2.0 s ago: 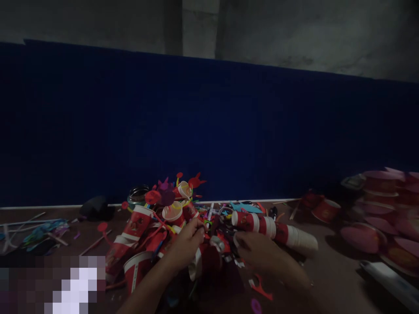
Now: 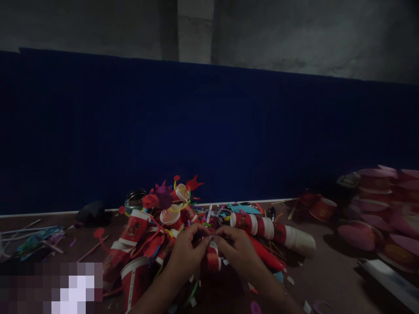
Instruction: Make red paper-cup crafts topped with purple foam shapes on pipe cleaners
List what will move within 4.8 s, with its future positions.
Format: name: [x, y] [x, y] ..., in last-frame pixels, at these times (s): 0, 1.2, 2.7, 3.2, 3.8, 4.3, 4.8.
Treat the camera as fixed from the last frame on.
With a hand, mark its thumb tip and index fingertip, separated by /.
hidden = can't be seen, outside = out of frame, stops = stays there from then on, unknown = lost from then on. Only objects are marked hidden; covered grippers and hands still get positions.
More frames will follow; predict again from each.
left hand: [211, 237]/[211, 237] [197, 222]/[203, 226] [210, 240]/[210, 241] [212, 238]/[210, 233] [214, 236]/[210, 241] [207, 232]/[208, 235] [208, 233]/[210, 235]
right hand: [215, 237]/[213, 245] [230, 241]/[228, 247] [215, 236]/[212, 240] [214, 234]/[208, 227] [215, 228]/[215, 235] [216, 232]/[213, 232] [212, 231]/[214, 237]

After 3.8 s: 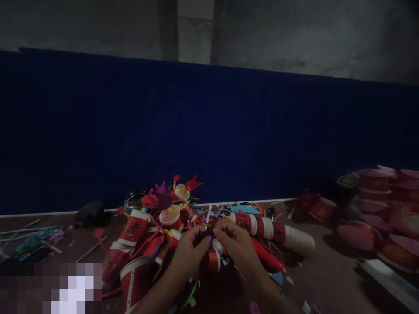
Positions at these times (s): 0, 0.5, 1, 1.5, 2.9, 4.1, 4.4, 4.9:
red paper-cup craft with pipe cleaners and purple foam: [210, 258] [209, 259] [209, 259] [209, 259] [205, 259] [203, 247] [207, 239] [210, 288]
left hand: [213, 236]/[210, 241] [206, 232]/[208, 235] [208, 233]/[210, 236] [206, 230]/[207, 233] [199, 233]/[200, 236] [196, 230]/[202, 217] [192, 216]/[189, 211] [212, 254]/[212, 253]
right hand: [214, 228]/[214, 236] [216, 232]/[212, 232] [211, 231]/[213, 237] [216, 233]/[212, 235] [225, 234]/[220, 229] [210, 259]/[207, 238] [205, 253]/[207, 231] [230, 225]/[227, 215]

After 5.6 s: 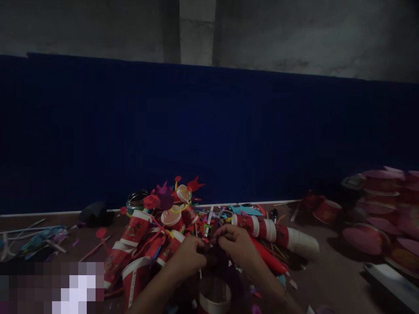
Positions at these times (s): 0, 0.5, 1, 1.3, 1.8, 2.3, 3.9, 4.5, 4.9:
red paper-cup craft with pipe cleaners and purple foam: [214, 296] [214, 296] [212, 299] [213, 299] [213, 294] [200, 288] [177, 293] stops
left hand: [222, 263]/[215, 267] [221, 260]/[213, 266] [220, 263]/[215, 267] [220, 264]/[214, 268] [216, 253]/[212, 256] [201, 242]/[199, 247] [190, 255]/[198, 254] [192, 257]/[203, 249] unknown
right hand: [219, 241]/[215, 237] [217, 240]/[217, 240] [215, 245]/[215, 244] [215, 251]/[213, 245] [217, 245]/[212, 233] [230, 226]/[223, 223] unknown

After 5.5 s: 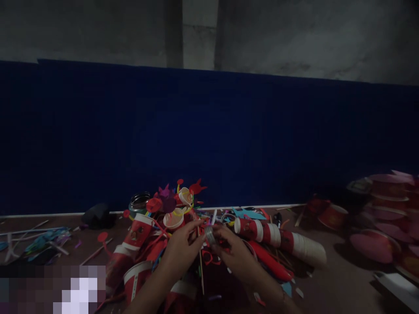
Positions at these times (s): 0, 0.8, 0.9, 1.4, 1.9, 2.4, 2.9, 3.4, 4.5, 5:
thin white tape ring: [242, 254] [241, 253] [241, 253] [236, 239] [224, 230] [223, 230] [223, 233] [223, 234] hidden hidden
small clear tape roll: [210, 235] [208, 271] stops
left hand: [203, 235]/[204, 222] [199, 224]/[204, 228] [199, 223]/[204, 228] [207, 234]/[210, 234] [211, 251]/[215, 222] [212, 244]/[217, 236] [209, 245]/[216, 240] [214, 245]/[215, 249] [203, 223]/[209, 231] [197, 220]/[216, 227]
right hand: [213, 245]/[209, 241] [229, 256]/[224, 255] [239, 255]/[233, 254] [238, 248]/[234, 248] [222, 239]/[220, 244] [223, 241]/[219, 244] [221, 244]/[214, 249] [220, 247]/[227, 266] [221, 235]/[218, 238] [224, 237]/[224, 244]

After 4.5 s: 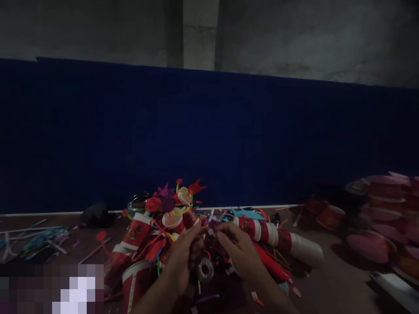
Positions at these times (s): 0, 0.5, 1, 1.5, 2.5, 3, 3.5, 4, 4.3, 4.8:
small purple foam piece: [209, 230] [211, 236] [214, 229] [211, 233] [212, 233] [215, 234] [214, 231] [216, 235] [214, 233] [213, 232]
left hand: [201, 223]/[207, 231] [196, 220]/[214, 226] [210, 233]/[215, 230] [206, 235]/[208, 241] [208, 244]/[210, 253] [211, 239]/[214, 236] [210, 244]/[210, 247] [212, 239]/[208, 249] [214, 241]/[210, 256] [213, 244]/[210, 257]
right hand: [220, 235]/[217, 237] [223, 236]/[223, 243] [220, 240]/[223, 232] [219, 238]/[222, 244] [222, 247]/[218, 248] [217, 242]/[222, 252] [219, 237]/[217, 245] [224, 236]/[223, 242] [221, 243]/[218, 246] [222, 244]/[217, 248]

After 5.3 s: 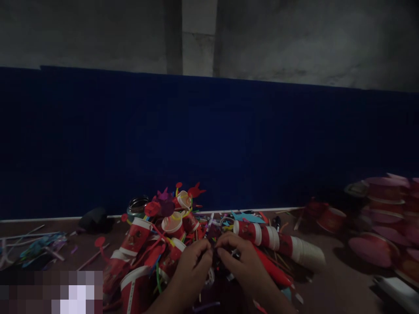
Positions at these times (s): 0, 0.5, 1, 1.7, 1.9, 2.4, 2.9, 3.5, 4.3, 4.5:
red paper-cup craft with pipe cleaners and purple foam: hidden hidden hidden [186, 301] [198, 299] [204, 302] [208, 305] [210, 306] [211, 306] [212, 303]
small purple foam piece: [213, 236] [216, 234] [212, 239] [212, 241] [213, 241] [212, 247] stops
left hand: [211, 249]/[209, 262] [203, 239]/[204, 252] [181, 265]/[199, 234] [195, 262]/[203, 245] [205, 264]/[208, 260] [209, 260]/[208, 259] [209, 262]/[212, 258] [216, 261]/[214, 260] [219, 261]/[220, 264] [216, 259]/[216, 259]
right hand: [220, 249]/[216, 253] [224, 235]/[223, 237] [221, 244]/[212, 244] [222, 249]/[214, 245] [225, 245]/[218, 235] [223, 252]/[215, 242] [224, 253]/[215, 242] [225, 254]/[215, 242] [225, 255]/[215, 243] [222, 255]/[216, 238]

